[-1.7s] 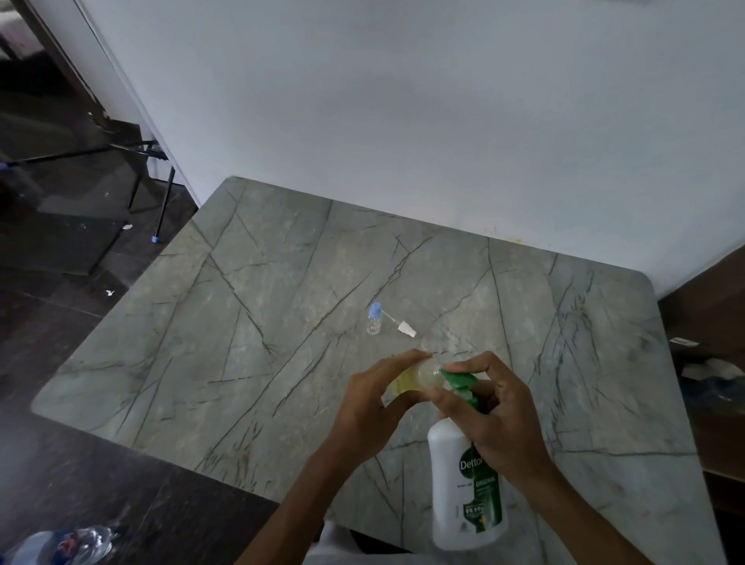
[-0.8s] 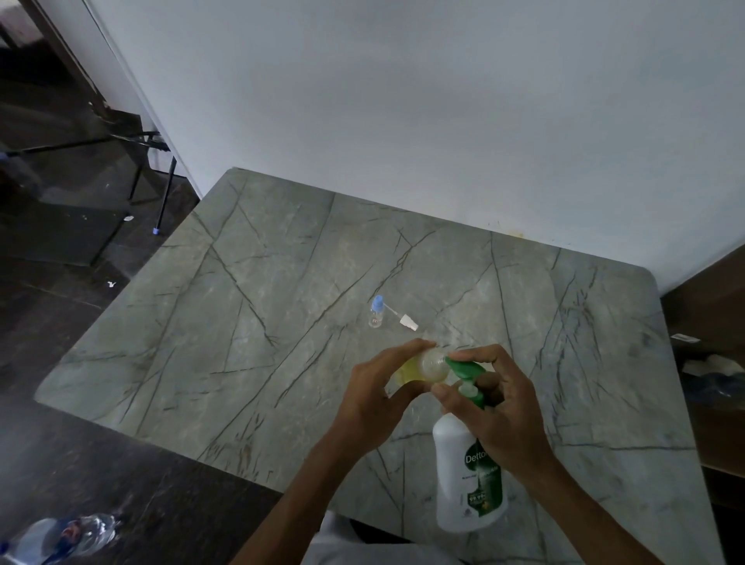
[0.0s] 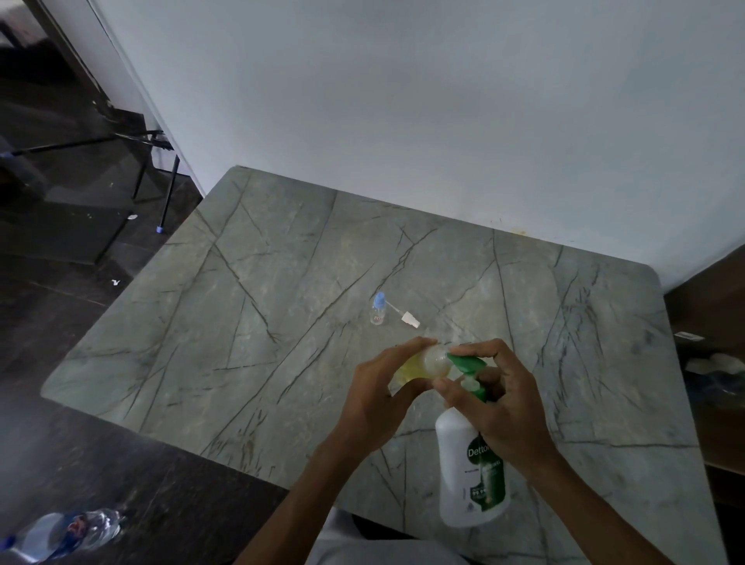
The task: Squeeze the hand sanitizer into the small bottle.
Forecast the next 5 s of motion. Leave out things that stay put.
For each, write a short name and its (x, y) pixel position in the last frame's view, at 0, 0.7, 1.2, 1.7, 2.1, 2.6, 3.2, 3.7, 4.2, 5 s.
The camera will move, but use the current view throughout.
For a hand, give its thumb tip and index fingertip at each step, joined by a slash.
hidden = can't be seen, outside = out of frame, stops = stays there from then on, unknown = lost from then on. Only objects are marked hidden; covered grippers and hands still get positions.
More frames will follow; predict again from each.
white Dettol pump bottle: (471, 447) (470, 452) (459, 452) (455, 448) (448, 443) (441, 439) (444, 434) (452, 428) (451, 421) (443, 426)
left hand: (434, 375)/(429, 336) (426, 379)/(421, 342) (426, 380)/(420, 343) (425, 379)/(419, 341) (418, 376)/(414, 338) (415, 374)/(412, 337) (422, 366)/(417, 332) (422, 366)/(418, 331) (426, 364)/(421, 330) (421, 365)/(415, 329)
right hand: (442, 384)/(455, 352) (429, 391)/(446, 357) (427, 382)/(444, 358) (424, 380)/(442, 359) (415, 384)/(436, 352) (411, 370)/(434, 349) (423, 363)/(439, 350) (420, 367)/(441, 341) (422, 368)/(444, 337) (418, 367)/(435, 341)

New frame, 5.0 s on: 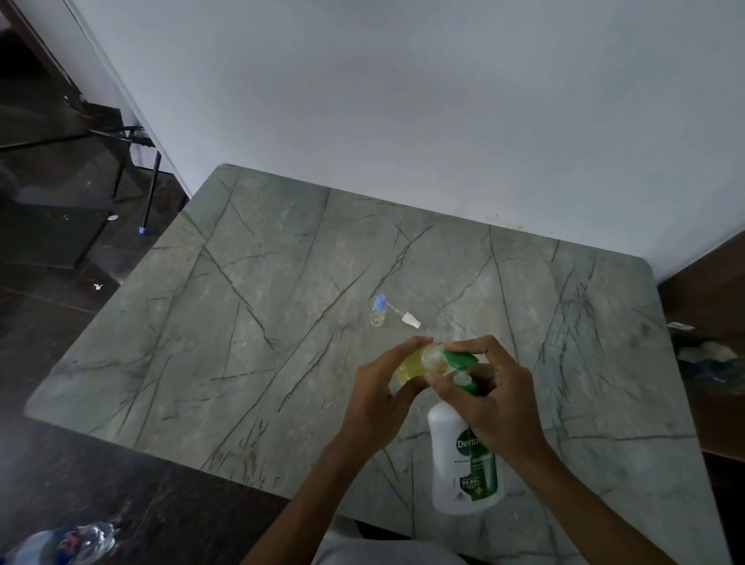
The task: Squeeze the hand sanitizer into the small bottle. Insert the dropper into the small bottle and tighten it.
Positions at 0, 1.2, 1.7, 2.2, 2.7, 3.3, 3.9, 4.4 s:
white Dettol pump bottle: (463, 439) (534, 361) (539, 338) stops
small bottle of yellow liquid: (418, 362) (436, 346) (448, 337) stops
white dropper cap with tube: (410, 319) (410, 319) (410, 319) (410, 319) (410, 319) (407, 318) (471, 296) (501, 328)
left hand: (433, 373)/(424, 336) (447, 357)/(442, 334) (459, 348)/(458, 326) (456, 349)/(454, 331) (449, 361)/(430, 328) (379, 373)/(377, 350) (404, 352)/(403, 337) (452, 345)/(441, 321)
right hand: (433, 377)/(448, 349) (528, 339)/(555, 327) (527, 330)/(543, 324) (526, 336)/(551, 314) (561, 341)/(610, 336) (405, 325)/(412, 307) (459, 300)/(470, 290) (495, 337)/(499, 318)

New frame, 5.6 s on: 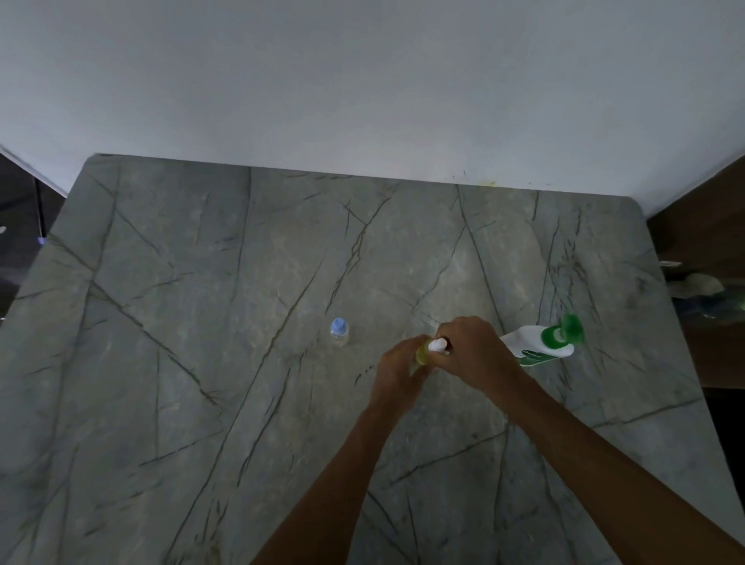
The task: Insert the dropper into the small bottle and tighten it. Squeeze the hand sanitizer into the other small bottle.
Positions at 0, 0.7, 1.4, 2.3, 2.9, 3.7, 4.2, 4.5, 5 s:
small bottle of yellow liquid: (424, 354) (422, 359) (417, 351) (421, 341) stops
white dropper cap with tube: (438, 345) (438, 347) (431, 342) (434, 328) stops
small clear bottle: (340, 337) (340, 337) (340, 337) (340, 337) (340, 337) (350, 345) (438, 435) (445, 459) (398, 457)
blue dropper cap with tube: (339, 326) (339, 326) (339, 326) (339, 326) (339, 326) (357, 327) (505, 445) (510, 468) (453, 494)
left hand: (437, 360)/(430, 340) (432, 365)/(426, 342) (428, 357)/(423, 335) (432, 346)/(431, 328) (426, 357)/(410, 324) (374, 340)/(359, 339) (463, 458)/(443, 417) (481, 489)/(454, 440) (421, 492)/(408, 436)
right hand: (431, 348)/(452, 353) (421, 354)/(447, 346) (425, 354)/(422, 333) (431, 337)/(434, 324) (491, 406)/(489, 404) (490, 429)/(493, 429) (475, 447)/(474, 427) (469, 461)/(475, 440) (430, 489)/(436, 442)

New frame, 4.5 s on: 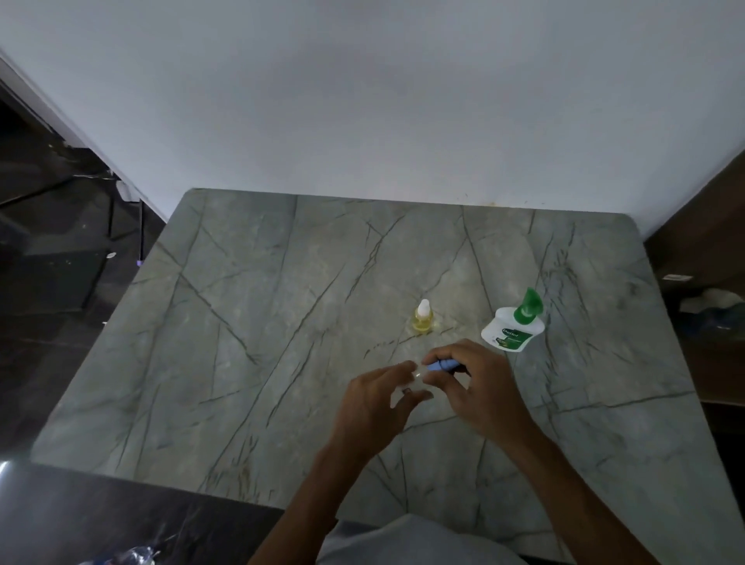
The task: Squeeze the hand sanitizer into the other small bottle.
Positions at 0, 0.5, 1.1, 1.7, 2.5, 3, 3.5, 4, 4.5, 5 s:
small clear bottle: (411, 380) (371, 374) (394, 371) (381, 377) (315, 400) (312, 397) (310, 403) (358, 396) (384, 405) (383, 406)
blue dropper cap with tube: (442, 366) (399, 365) (428, 362) (465, 358) (427, 338) stops
left hand: (429, 391)/(418, 367) (386, 390)/(382, 358) (409, 385)/(403, 355) (402, 388)/(392, 361) (333, 409)/(320, 385) (328, 407)/(316, 384) (327, 412)/(317, 389) (370, 415)/(362, 393) (397, 425)/(391, 403) (397, 422)/(389, 403)
right hand: (423, 372)/(427, 358) (391, 385)/(393, 348) (413, 368)/(418, 354) (454, 361)/(454, 357) (418, 340)/(424, 341) (418, 345)/(425, 341) (419, 350)/(432, 339) (533, 321)/(543, 319) (521, 297)/(531, 294) (530, 298)/(533, 295)

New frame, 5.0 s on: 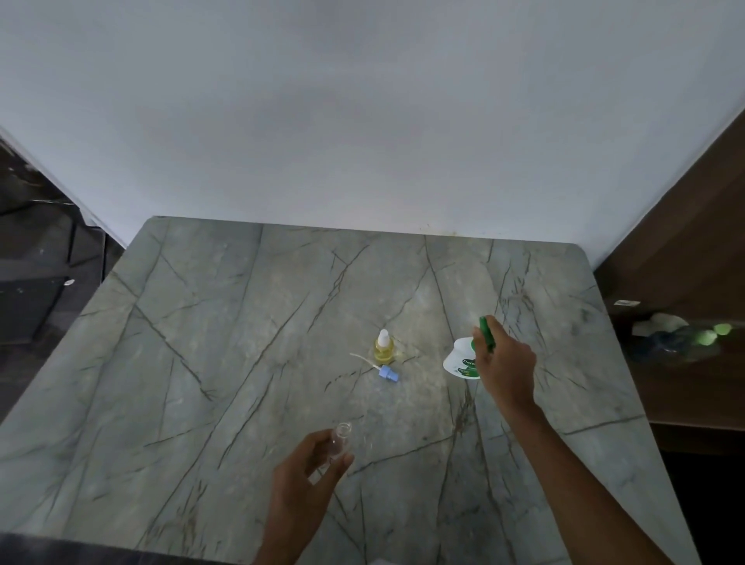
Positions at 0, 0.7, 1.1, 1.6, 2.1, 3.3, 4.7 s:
white Dettol pump bottle: (468, 355) (468, 356) (468, 355) (463, 360) (421, 415) (391, 441) (399, 440)
small clear bottle: (335, 444) (335, 442) (333, 445) (327, 470) (337, 475) (356, 445) (377, 433)
left hand: (350, 461)/(342, 440) (352, 459)/(341, 437) (348, 464)/(338, 442) (346, 486)/(336, 465) (356, 485)/(342, 460) (368, 458)/(359, 427) (388, 446)/(383, 414)
right hand: (483, 328)/(486, 325) (498, 357)/(478, 325) (468, 354)/(487, 315) (458, 375)/(467, 349) (415, 434)/(422, 404) (403, 440)/(407, 401) (419, 463)/(411, 414)

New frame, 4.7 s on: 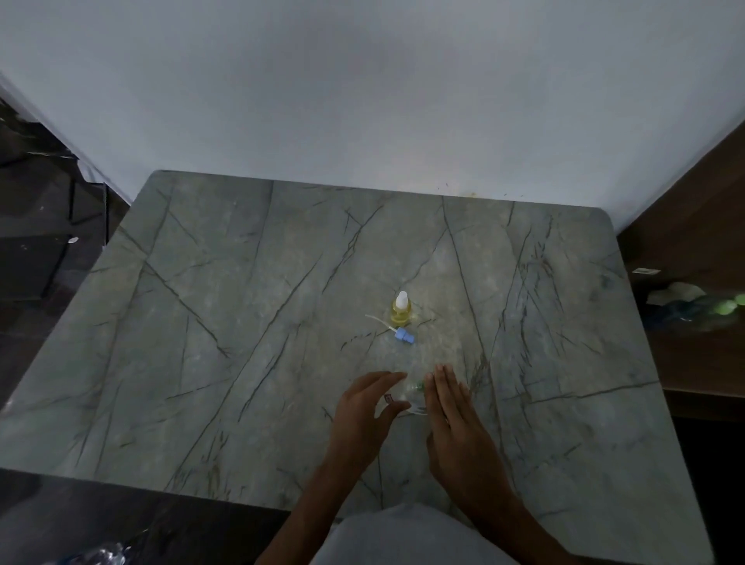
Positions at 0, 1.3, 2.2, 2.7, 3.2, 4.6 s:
right hand: (440, 421)/(433, 374) (450, 424)/(436, 381) (457, 416)/(438, 382) (445, 424)/(436, 383) (456, 425)/(436, 386) (442, 417)/(436, 383)

